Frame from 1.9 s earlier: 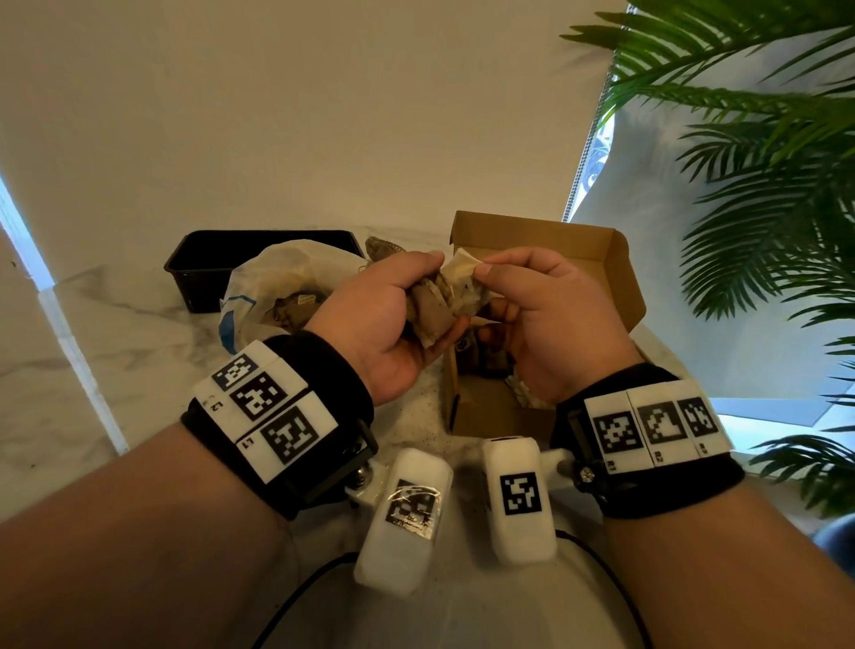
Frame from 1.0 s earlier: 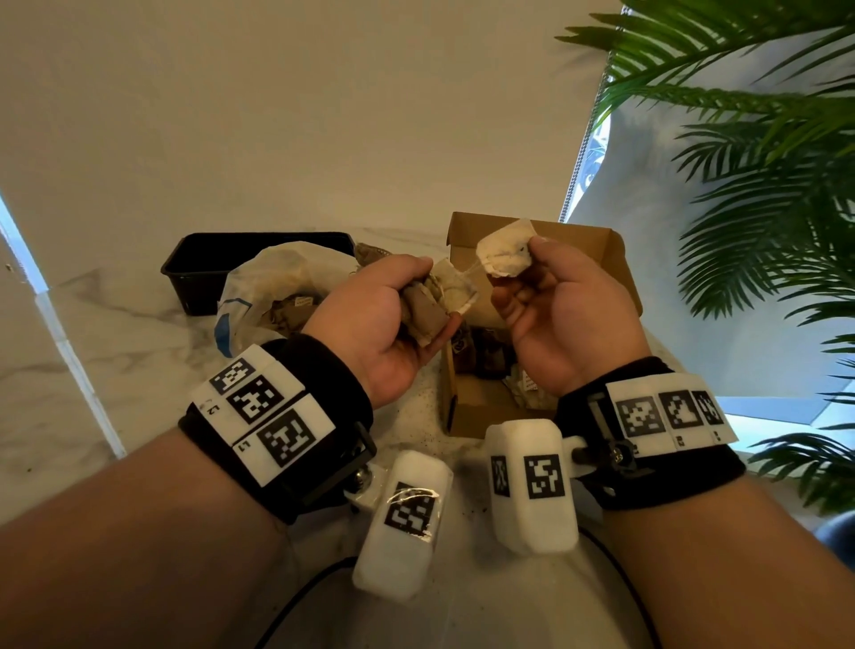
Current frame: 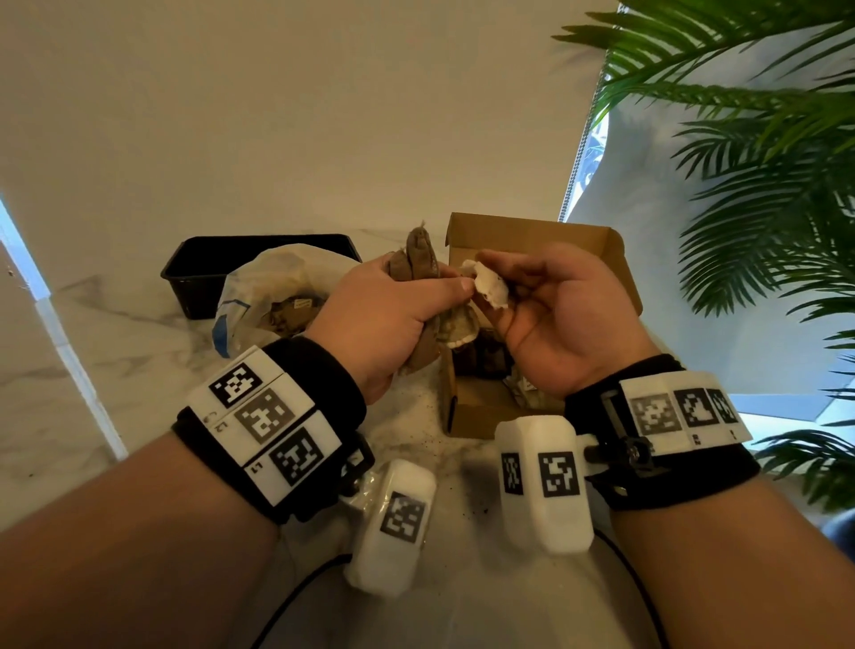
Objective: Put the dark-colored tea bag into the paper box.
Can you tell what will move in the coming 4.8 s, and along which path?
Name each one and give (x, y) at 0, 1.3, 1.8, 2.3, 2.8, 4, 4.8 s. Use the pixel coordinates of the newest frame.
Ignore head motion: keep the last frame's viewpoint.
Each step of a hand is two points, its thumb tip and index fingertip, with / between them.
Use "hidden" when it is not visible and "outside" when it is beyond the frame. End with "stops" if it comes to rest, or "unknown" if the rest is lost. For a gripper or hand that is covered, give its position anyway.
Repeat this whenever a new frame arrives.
bunch of tea bags: (427, 297) (416, 285) (418, 289) (402, 292) (413, 308) (420, 315) (415, 307)
cream tea bag with yellow tag: (489, 284) (558, 286) (544, 348) hidden hidden hidden hidden
cream square tea bag: (458, 327) (445, 316) (441, 318) (438, 284) (475, 284) (566, 333) (554, 373)
left hand: (466, 283)/(462, 283) (450, 271)/(441, 273) (448, 273)/(438, 284) (409, 221)/(420, 259) (432, 262)/(437, 277) (446, 263)/(445, 286) (418, 233)/(445, 281)
right hand: (507, 262)/(469, 258) (560, 262)/(550, 253) (546, 324)/(538, 311) (462, 249)/(459, 256) (495, 274)/(491, 270) (583, 326)/(561, 304) (514, 276)/(502, 271)

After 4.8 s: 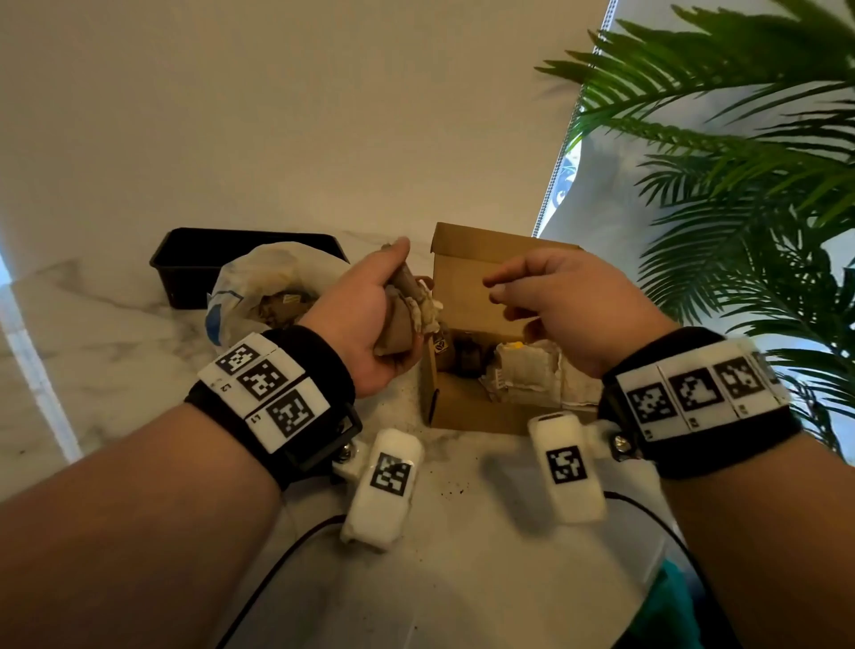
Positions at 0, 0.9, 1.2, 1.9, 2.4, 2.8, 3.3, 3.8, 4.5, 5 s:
bunch of tea bags: (405, 308) (416, 323) (411, 325) (418, 324) (415, 324) (415, 324) (415, 317) (417, 324) (411, 325) (409, 319)
cream square tea bag: hidden (442, 320) (462, 311) (503, 288) (524, 339) (525, 373) stops
crumpled cream tea bag: hidden hidden hidden hidden hidden hidden (444, 323) (446, 316) (471, 297) (465, 298)
dark brown tea bag with string: hidden hidden hidden hidden hidden hidden (420, 281) (417, 270) (406, 265) (404, 265)
left hand: (412, 241)/(433, 286) (443, 277)/(449, 301) (436, 287)/(441, 296) (444, 282)/(449, 301) (443, 281)/(441, 301) (441, 273)/(441, 297) (388, 233)/(436, 277) (438, 272)/(455, 302) (450, 275)/(457, 288) (439, 298)/(427, 292)
right hand: (495, 284)/(485, 280) (446, 313)/(449, 313) (480, 297)/(476, 299) (519, 291)/(517, 262) (537, 336)/(518, 324) (537, 325)/(523, 317) (459, 264)/(451, 276) (455, 299)/(460, 309) (489, 288)/(482, 291) (488, 290)/(488, 286)

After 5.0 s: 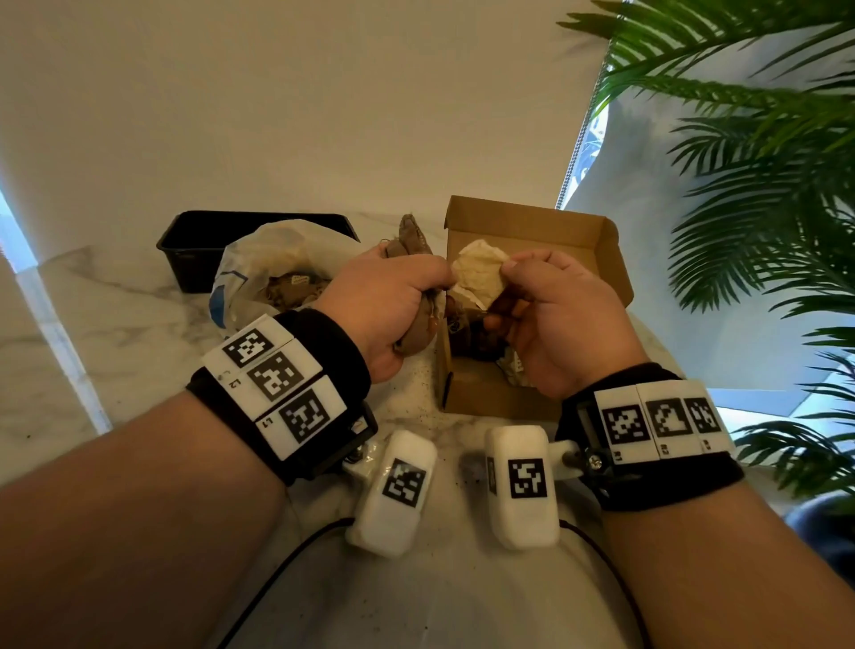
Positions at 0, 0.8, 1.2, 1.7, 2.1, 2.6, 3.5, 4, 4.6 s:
bunch of tea bags: (419, 297) (417, 300) (412, 289) (414, 304) (422, 315) (407, 310) (408, 332) (394, 289) (371, 275)
crumpled cream tea bag: (480, 273) (551, 326) (548, 336) hidden hidden hidden hidden hidden hidden
dark brown tea bag with string: (413, 238) (402, 238) (406, 245) (428, 256) (447, 269) (505, 259) (533, 241) (550, 251) (490, 304)
left hand: (452, 274)/(439, 268) (453, 243)/(440, 261) (381, 197)/(409, 255) (399, 198)/(450, 270) (435, 211)/(466, 289) (423, 250)/(438, 256) (447, 285)/(453, 294) (419, 228)/(430, 235) (390, 203)/(394, 217)
right hand: (505, 264)/(505, 260) (559, 320)/(542, 309) (532, 238)/(518, 233) (439, 229)/(433, 251) (448, 240)/(439, 266) (503, 236)/(491, 234) (536, 217)/(518, 208) (546, 230)/(533, 228) (471, 270)/(426, 266)

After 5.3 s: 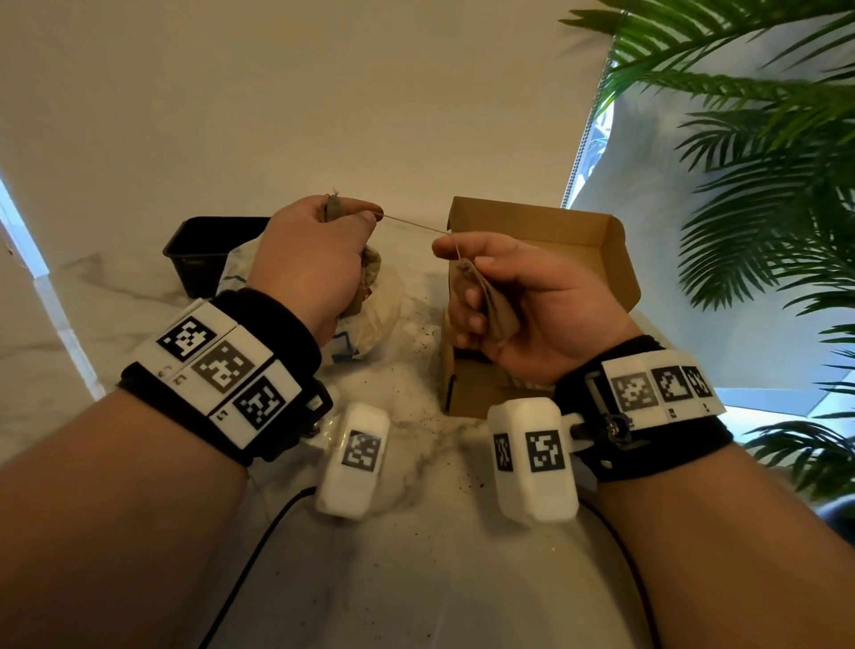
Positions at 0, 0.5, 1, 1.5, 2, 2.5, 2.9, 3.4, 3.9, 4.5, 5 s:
bunch of tea bags: (361, 274) (387, 298) (411, 323) (415, 323) (401, 302) (400, 307) (394, 319) (417, 340) (411, 392) (410, 392) (409, 320)
dark brown tea bag with string: (485, 300) (493, 245) (518, 252) (483, 273) (455, 281) (461, 292) (455, 296) (486, 289) (460, 320) (463, 321) (469, 336)
left hand: (366, 208)/(380, 210) (419, 256)/(425, 260) (464, 289)/(470, 285) (469, 292)/(470, 285) (443, 242)/(446, 256) (436, 248)/(444, 264) (432, 278)/(430, 287) (466, 298)/(455, 297) (469, 364)/(456, 369) (474, 369)/(462, 372) (423, 238)/(456, 289)
right hand: (473, 270)/(431, 252) (506, 222)/(495, 184) (519, 232)/(512, 204) (476, 253)/(468, 233) (463, 265)/(452, 238) (451, 271)/(444, 232) (453, 275)/(434, 258) (501, 274)/(486, 261) (472, 326)/(463, 311) (473, 318)/(471, 307) (481, 274)/(473, 269)

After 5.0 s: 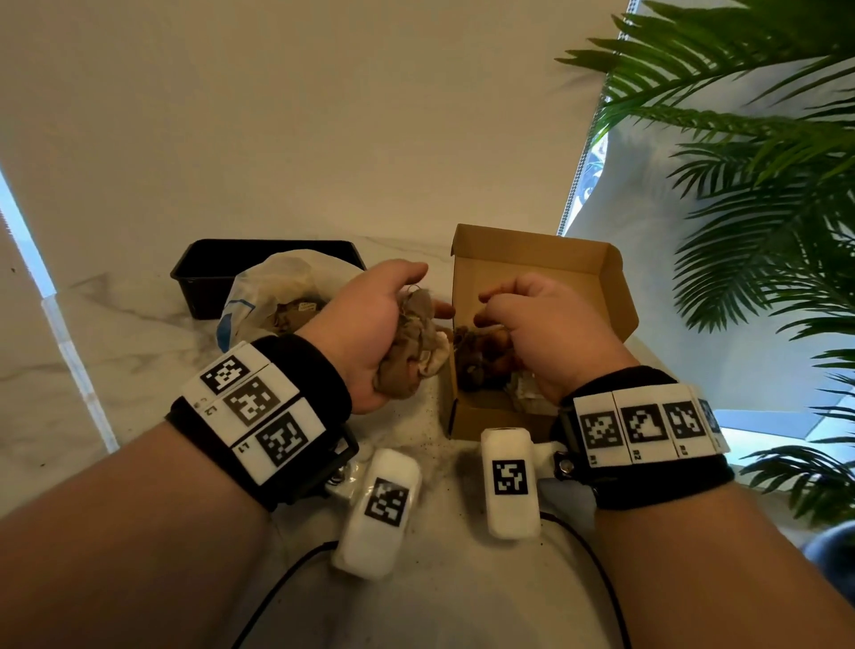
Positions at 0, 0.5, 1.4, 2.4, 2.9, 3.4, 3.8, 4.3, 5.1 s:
bunch of tea bags: (412, 345) (408, 337) (402, 338) (395, 347) (404, 336) (401, 330) (396, 323) (385, 290) (367, 291)
large translucent beige tea bag: (430, 345) (429, 326) (447, 304) (458, 298) (619, 344) (627, 390) hidden hidden hidden
dark brown tea bag with string: hidden hidden hidden hidden hidden hidden hidden (393, 324) (477, 341)
left hand: (426, 267)/(458, 316) (431, 287)/(431, 298) (429, 280)/(441, 280) (437, 268)/(441, 286) (428, 259)/(435, 289) (417, 260)/(432, 291) (405, 249)/(427, 281) (354, 212)/(400, 250) (362, 243)/(361, 262)
right hand: (482, 301)/(474, 296) (437, 321)/(439, 319) (462, 287)/(441, 287) (468, 298)/(459, 259) (627, 329)/(604, 320) (549, 307)/(569, 346) (480, 435)/(480, 432) (380, 311)/(393, 319) (455, 300)/(444, 316)

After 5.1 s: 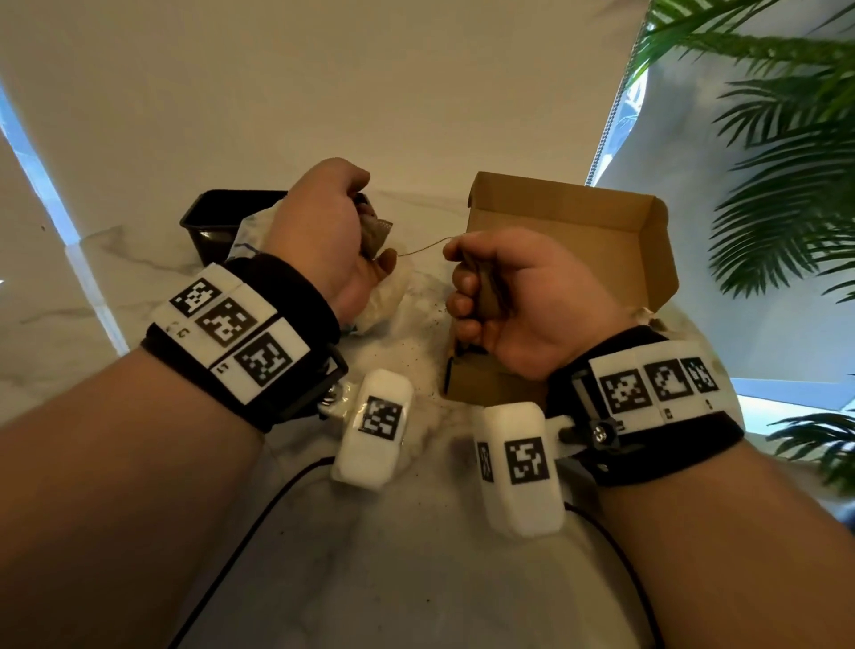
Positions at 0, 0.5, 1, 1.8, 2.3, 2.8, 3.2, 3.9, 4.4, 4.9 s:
bunch of tea bags: (373, 234) (371, 240) (410, 276) (391, 245) (414, 303) (405, 306) (416, 306) (408, 287) stops
dark brown tea bag with string: (488, 286) (501, 268) (512, 253) (502, 276) (516, 235) (516, 234) (502, 255) (473, 268) (471, 279) (472, 278)
left hand: (367, 181)/(365, 201) (370, 198)/(371, 211) (444, 229)/(466, 238) (400, 182)/(407, 190) (460, 260)/(460, 271) (451, 270)/(453, 275) (474, 273)/(480, 267) (447, 225)/(467, 229) (452, 241)/(464, 252) (451, 226)/(461, 240)
right hand: (465, 243)/(452, 258) (506, 223)/(479, 231) (513, 209)/(473, 205) (482, 227)/(439, 232) (526, 216)/(515, 187) (525, 217)/(521, 192) (503, 228)/(499, 212) (472, 241)/(455, 220) (462, 251)/(461, 224) (464, 247)/(460, 213)

